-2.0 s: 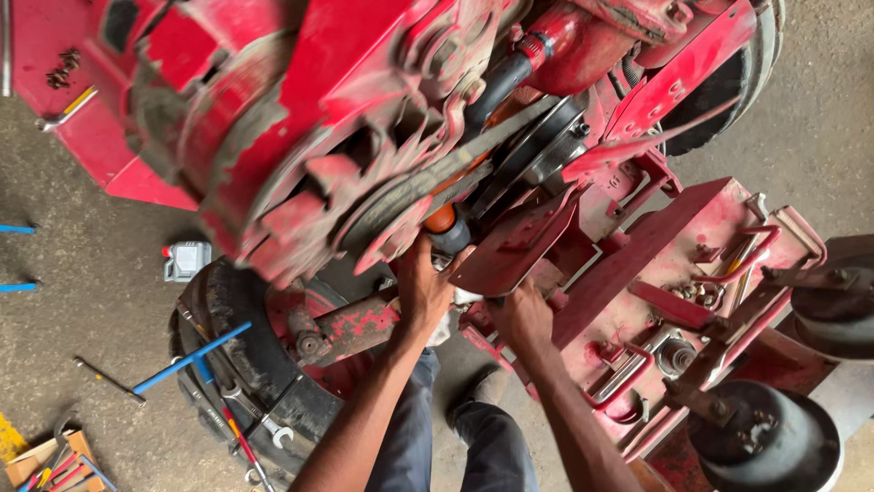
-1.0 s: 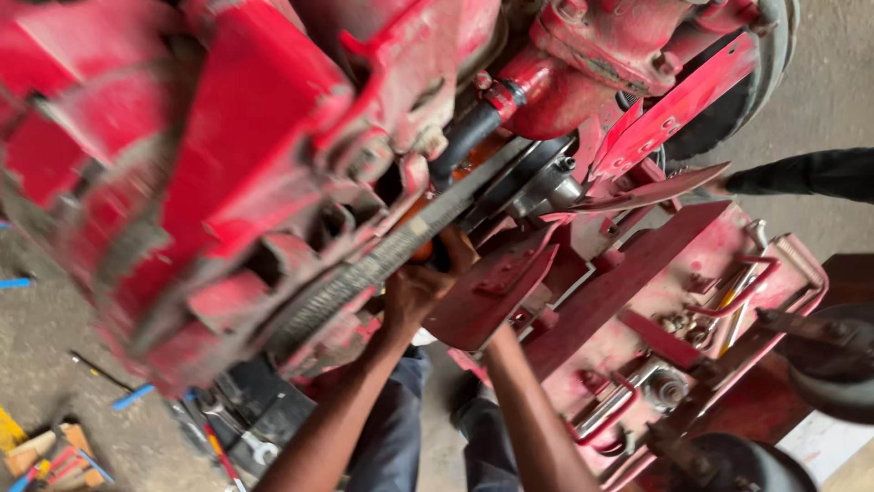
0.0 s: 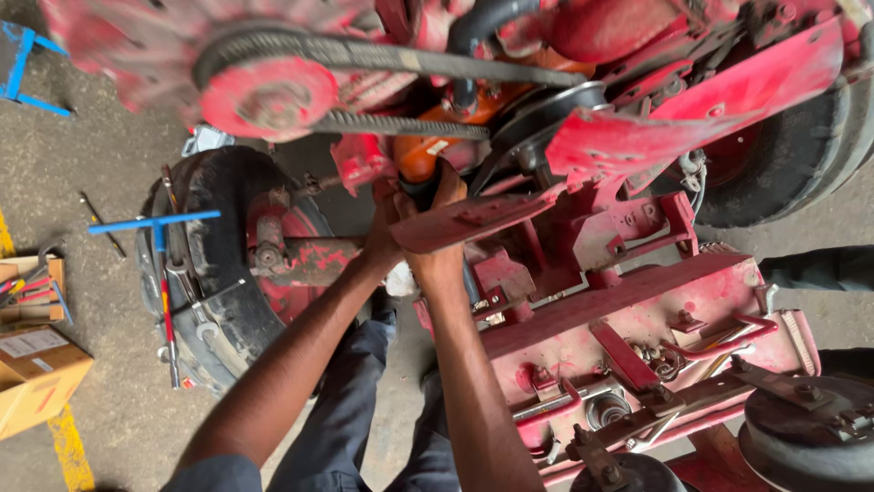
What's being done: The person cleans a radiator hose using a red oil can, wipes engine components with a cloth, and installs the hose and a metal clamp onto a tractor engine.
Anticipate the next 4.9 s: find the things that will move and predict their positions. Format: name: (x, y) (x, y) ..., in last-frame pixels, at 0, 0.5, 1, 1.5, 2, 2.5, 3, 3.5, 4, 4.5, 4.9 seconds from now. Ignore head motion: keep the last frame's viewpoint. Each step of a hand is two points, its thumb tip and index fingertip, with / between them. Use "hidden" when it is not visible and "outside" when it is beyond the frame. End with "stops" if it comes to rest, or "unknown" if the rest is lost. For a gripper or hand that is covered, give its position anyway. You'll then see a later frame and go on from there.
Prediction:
black rubber radiator hose: (429, 198) (432, 207) (445, 251) (457, 292) (453, 298) (443, 215) (444, 215) (444, 212) (430, 208) (425, 200) (424, 235)
left hand: (413, 199)/(414, 206) (440, 209)/(435, 199) (455, 229)/(450, 222) (461, 230)/(457, 220) (458, 229)/(451, 216) (444, 237)/(443, 213) (429, 230)/(422, 210) (429, 229)/(424, 204) (426, 228)/(421, 206) (430, 210)/(412, 199) (433, 203)/(415, 193)
right hand: (400, 198)/(444, 163) (391, 185)/(428, 168) (394, 195)/(424, 167) (414, 191)/(439, 175) (423, 190)/(453, 181) (404, 229)/(440, 200) (454, 284)/(469, 254) (452, 278)/(462, 250) (408, 257)/(427, 224) (425, 219)/(443, 188) (430, 304)/(425, 285)

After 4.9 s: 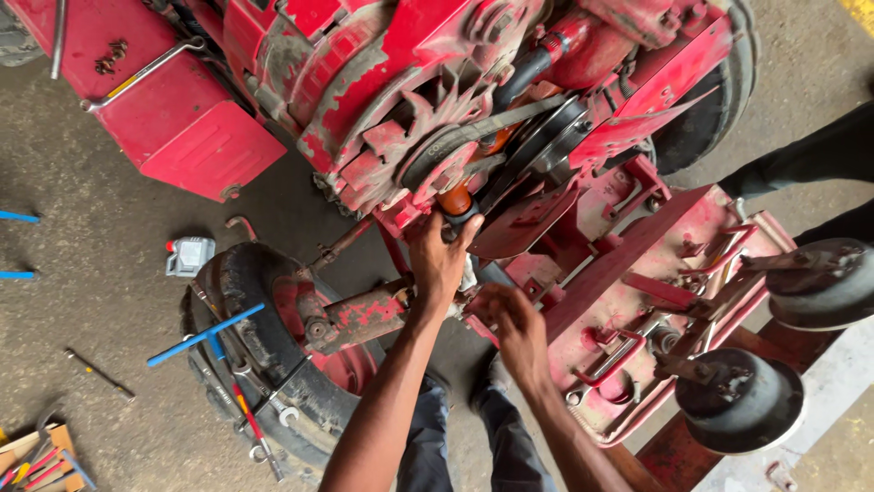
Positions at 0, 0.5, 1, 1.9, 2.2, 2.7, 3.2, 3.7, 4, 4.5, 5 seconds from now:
black rubber radiator hose: (472, 249) (475, 258) (475, 258) (460, 233) (458, 239) (459, 236) (459, 235) (459, 230) stops
white cloth rag: (463, 287) (457, 294) (437, 309) (549, 261) (540, 279) (543, 278) (547, 279) (543, 271) stops
left hand: (479, 219)/(456, 218) (447, 233)/(445, 242) (396, 271)/(399, 275) (483, 237)/(465, 218) (487, 230)/(464, 212) (486, 223)/(467, 219) (486, 227)/(472, 220) (485, 221)/(472, 216) (489, 226)/(474, 221) stops
right hand: (498, 303)/(487, 289) (491, 311)/(484, 300) (437, 328)/(425, 313) (492, 282)/(491, 272) (477, 306)/(474, 298) (479, 315)/(479, 300) (484, 299)/(482, 291) (478, 305)/(486, 280) (482, 285)/(477, 273) (484, 285)/(474, 275) (473, 277)/(483, 257)

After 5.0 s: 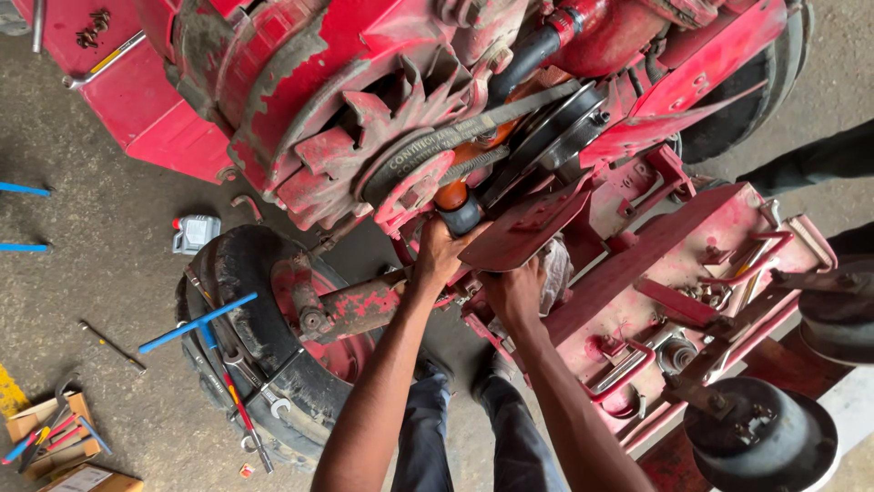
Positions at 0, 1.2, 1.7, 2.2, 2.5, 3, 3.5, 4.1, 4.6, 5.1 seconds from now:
left hand: (490, 225)/(479, 216) (457, 241)/(453, 222) (456, 247)/(440, 209) (473, 222)/(447, 211) (479, 219)/(463, 211) (452, 232)/(459, 221) (438, 229)/(456, 211) (443, 226)/(464, 209) (456, 229)/(461, 212) (476, 232)/(453, 204)
right hand: (477, 274)/(488, 253) (442, 221)/(474, 182) (439, 222)/(448, 193) (524, 287)/(516, 270) (531, 264)/(527, 252) (442, 222)/(468, 180) (439, 226)/(462, 192) (439, 222)/(461, 184) (441, 226)/(464, 192) (492, 284)/(493, 255)

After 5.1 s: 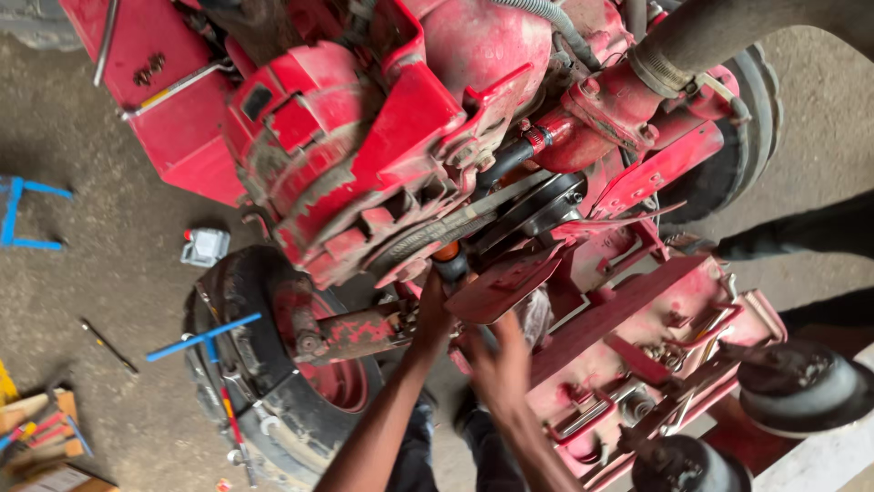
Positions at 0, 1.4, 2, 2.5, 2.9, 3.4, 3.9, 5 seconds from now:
black rubber radiator hose: (455, 273) (465, 335) (467, 321) (461, 294) (457, 271) (456, 269) hidden hidden
white cloth rag: (534, 317) (446, 303) (386, 358) (440, 331) stops
left hand: (463, 278)/(444, 252) (374, 317)/(383, 301) (369, 364)/(359, 365) (468, 283)/(449, 257) (470, 269)/(466, 265) (471, 275)/(462, 274) (455, 285)/(447, 288) (443, 264)/(443, 271)
right hand: (471, 330)/(475, 303) (404, 314)/(411, 317) (472, 351)/(491, 336) (475, 341)/(492, 320) (487, 331)/(495, 309) (481, 331)/(498, 307) (428, 273)/(465, 231) (429, 275)/(462, 219)

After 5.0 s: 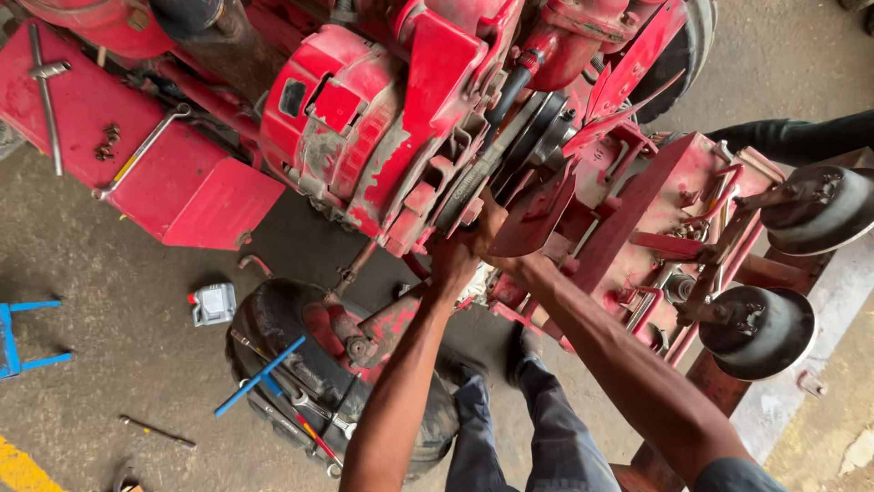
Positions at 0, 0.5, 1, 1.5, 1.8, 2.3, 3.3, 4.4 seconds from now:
white cloth rag: (477, 284) (477, 284) (477, 284) (477, 284) (496, 288) (379, 470) outside (297, 417)
metal hose clamp: (613, 359) (613, 359) (613, 359) hidden hidden hidden (603, 361) outside
left hand: (463, 227)/(465, 233) (459, 224)/(477, 209) (483, 235)/(465, 246) (483, 212)/(447, 215) (477, 233)/(459, 241) outside/(355, 480) outside outside
right hand: (458, 239)/(471, 175) (463, 234)/(474, 190) (513, 287)/(502, 278) (528, 289)/(517, 280) (528, 289)/(513, 285) (423, 474)/(397, 465) (585, 366)/(596, 356) outside

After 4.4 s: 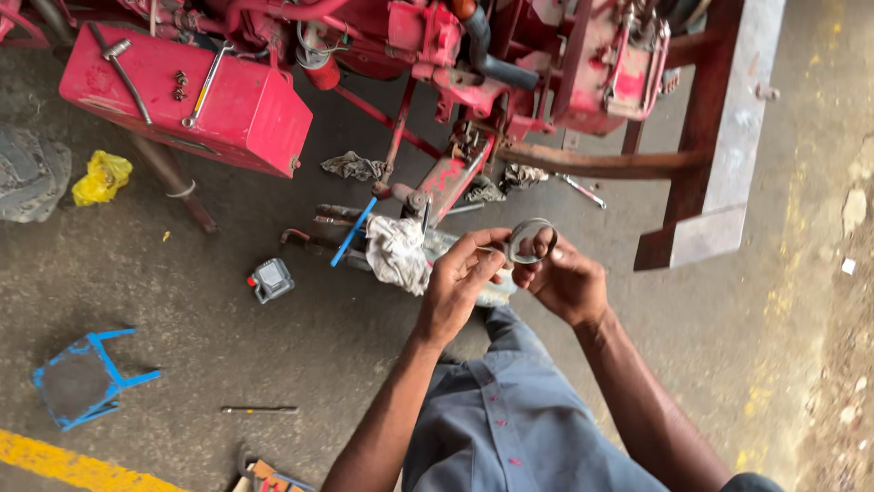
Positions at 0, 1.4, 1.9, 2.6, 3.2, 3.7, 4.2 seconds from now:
metal hose clamp: (530, 242) (586, 168) (618, 201) (625, 191) (287, 164) (190, 191) (189, 156)
left hand: (496, 258)/(507, 239) (583, 186)/(562, 182) (612, 219)/(596, 211) (604, 223)/(583, 207) (324, 183)/(323, 177) (223, 225)/(227, 224) (223, 193)/(229, 193)
right hand: (558, 255)/(545, 253) (613, 232)/(573, 211) (625, 226)/(582, 202) (640, 185)/(612, 178) (324, 102)/(313, 97) (304, 18)/(294, 21) (304, 14)/(296, 17)

